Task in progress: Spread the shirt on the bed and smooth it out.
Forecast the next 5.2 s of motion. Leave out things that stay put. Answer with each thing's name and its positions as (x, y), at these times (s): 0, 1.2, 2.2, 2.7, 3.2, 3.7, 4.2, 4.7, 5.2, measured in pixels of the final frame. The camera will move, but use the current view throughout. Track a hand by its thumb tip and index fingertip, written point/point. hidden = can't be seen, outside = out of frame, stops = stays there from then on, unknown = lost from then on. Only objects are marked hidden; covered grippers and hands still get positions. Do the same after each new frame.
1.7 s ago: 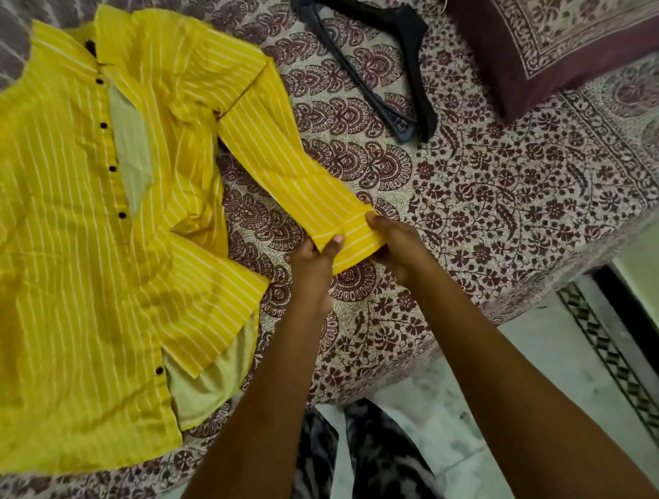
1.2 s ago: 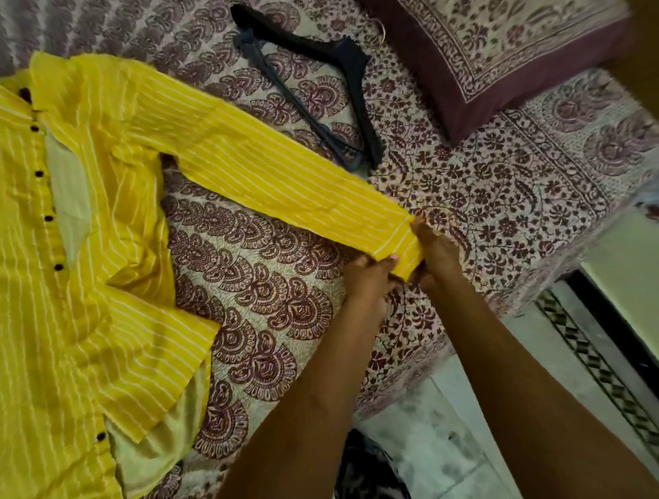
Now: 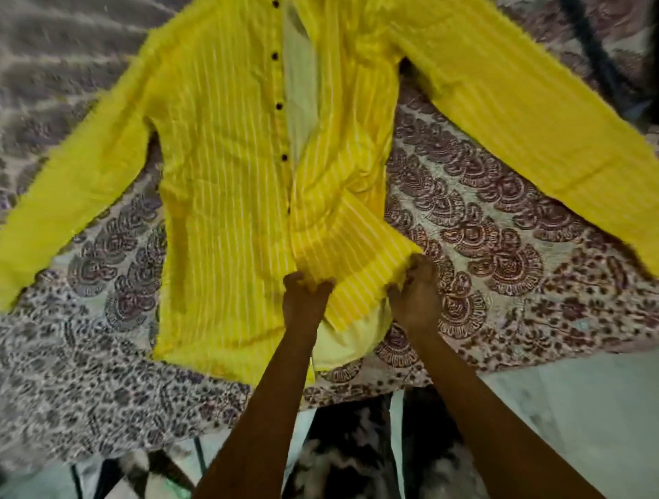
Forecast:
yellow striped shirt: (283, 170) (285, 184) (293, 180) (293, 180) (297, 156) (303, 141) (297, 168) (299, 174) (295, 143)
left hand: (334, 280)/(304, 276) (289, 344)/(283, 320) (277, 252)/(276, 243) (276, 114)/(280, 102) outside/(297, 4) outside (288, 38)/(278, 29) outside outside
right hand: (389, 285)/(413, 259) (456, 342)/(455, 328) (405, 260)/(405, 244) (366, 124)/(365, 107) (364, 16)/outside (359, 13)/outside (374, 46)/(387, 18) (334, 43)/(331, 21) outside

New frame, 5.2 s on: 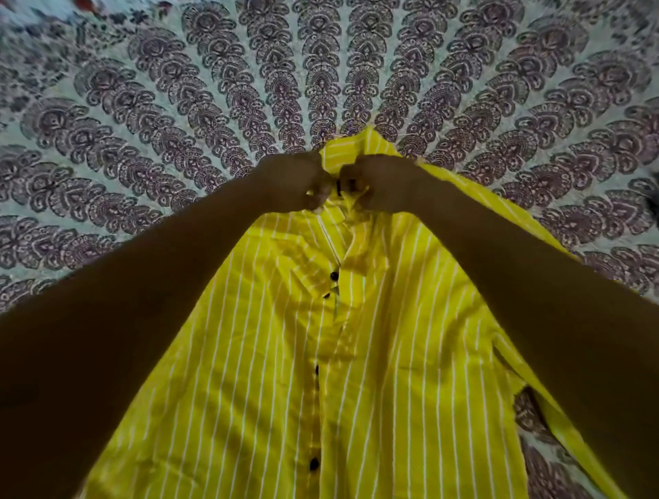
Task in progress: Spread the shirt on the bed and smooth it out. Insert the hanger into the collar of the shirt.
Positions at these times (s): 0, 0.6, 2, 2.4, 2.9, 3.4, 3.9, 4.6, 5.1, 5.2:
yellow striped shirt: (324, 391) (324, 416) (310, 435) (308, 443) (303, 449) (308, 440) (301, 413) stops
black plastic hanger: outside outside outside outside outside outside outside (631, 281) (600, 274) (605, 263)
left hand: (325, 205)/(321, 197) (289, 189)/(293, 178) outside outside outside outside outside outside outside outside
right hand: (358, 204)/(345, 183) (356, 209)/(361, 173) outside outside outside outside outside outside outside outside

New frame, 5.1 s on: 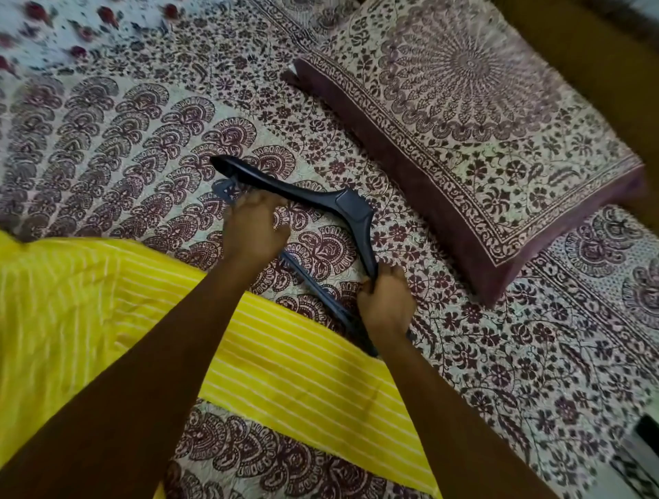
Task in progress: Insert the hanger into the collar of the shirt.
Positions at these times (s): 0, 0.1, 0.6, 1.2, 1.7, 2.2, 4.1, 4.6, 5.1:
yellow striped shirt: (46, 401) (46, 401) (46, 401) (46, 401) outside outside (7, 486) (33, 486) outside
black plastic hanger: (324, 231) (312, 230) outside outside outside outside outside outside outside
left hand: (287, 226)/(283, 202) (273, 227)/(268, 199) (86, 314)/(53, 261) outside outside outside outside unknown
right hand: (368, 282)/(380, 269) (368, 285)/(376, 272) (219, 374)/(232, 344) outside outside outside (24, 243)/(42, 224) (31, 246)/(45, 225) (33, 251)/(47, 228)

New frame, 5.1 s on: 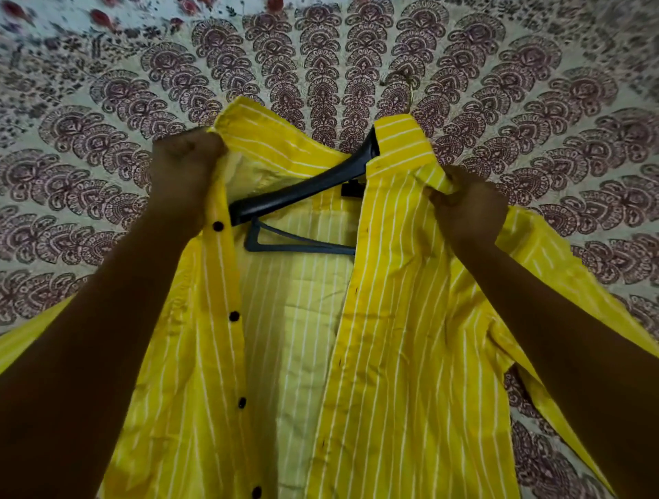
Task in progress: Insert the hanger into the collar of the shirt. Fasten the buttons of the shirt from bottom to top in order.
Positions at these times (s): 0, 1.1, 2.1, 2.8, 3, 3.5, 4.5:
yellow striped shirt: (324, 401) (313, 423) (305, 441) outside outside outside outside
left hand: (224, 147)/(223, 161) (325, 318)/(322, 315) (293, 451)/(279, 447) outside outside outside outside
right hand: (427, 185)/(440, 166) (319, 365)/(346, 348) outside outside outside outside outside

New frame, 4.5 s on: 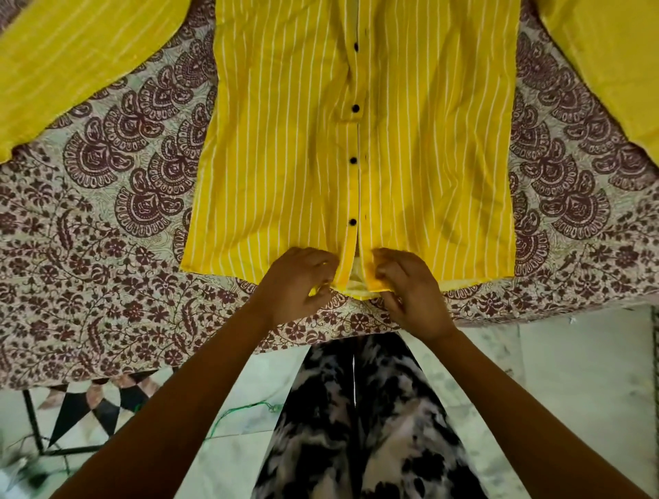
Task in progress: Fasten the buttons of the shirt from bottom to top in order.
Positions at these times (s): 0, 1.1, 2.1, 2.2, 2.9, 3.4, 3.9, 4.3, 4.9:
yellow striped shirt: (358, 82) (362, 99) (361, 112) stops
left hand: (328, 288)/(327, 284) (348, 236)/(345, 235) (358, 231)/(361, 232) (356, 230)/(358, 232) (352, 225)/(356, 229) (355, 223)/(357, 228) (366, 224)/(368, 224) (352, 220)/(357, 220) (349, 218)/(352, 221)
right hand: (383, 287)/(378, 274) (366, 259)/(369, 254) (371, 236)/(369, 235) (368, 237)/(368, 235) (367, 235)/(364, 232) (373, 235)/(364, 234) (365, 228)/(369, 226) (363, 226)/(360, 222) (362, 221)/(357, 223)

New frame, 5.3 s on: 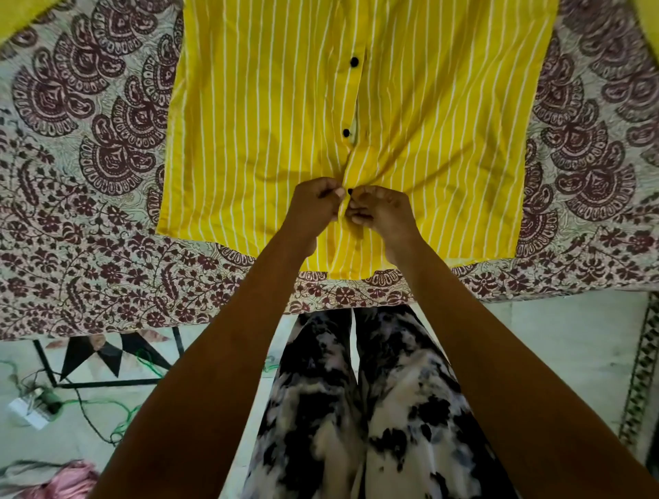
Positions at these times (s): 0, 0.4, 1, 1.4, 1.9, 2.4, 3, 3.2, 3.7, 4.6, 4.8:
yellow striped shirt: (360, 60) (363, 57) (361, 57) (360, 61) (358, 62) (358, 27) (361, 25) (363, 24) (365, 20) stops
left hand: (338, 191)/(344, 190) (346, 189)/(346, 193) (343, 183)/(342, 191) (336, 185)/(342, 193) (331, 196)/(331, 192) (328, 129)/(338, 122) (344, 131)/(349, 123) (344, 120)/(343, 121) (357, 125)/(361, 121) (359, 121)/(363, 118) (360, 122)/(366, 117)
right hand: (355, 197)/(351, 198) (357, 195)/(353, 199) (357, 186)/(351, 197) (351, 191)/(345, 196) (347, 204)/(344, 209) (352, 145)/(362, 146) (342, 148)/(369, 124) (363, 141)/(370, 130) (367, 124)/(363, 121) (374, 132)/(376, 123) (375, 133)/(378, 123)

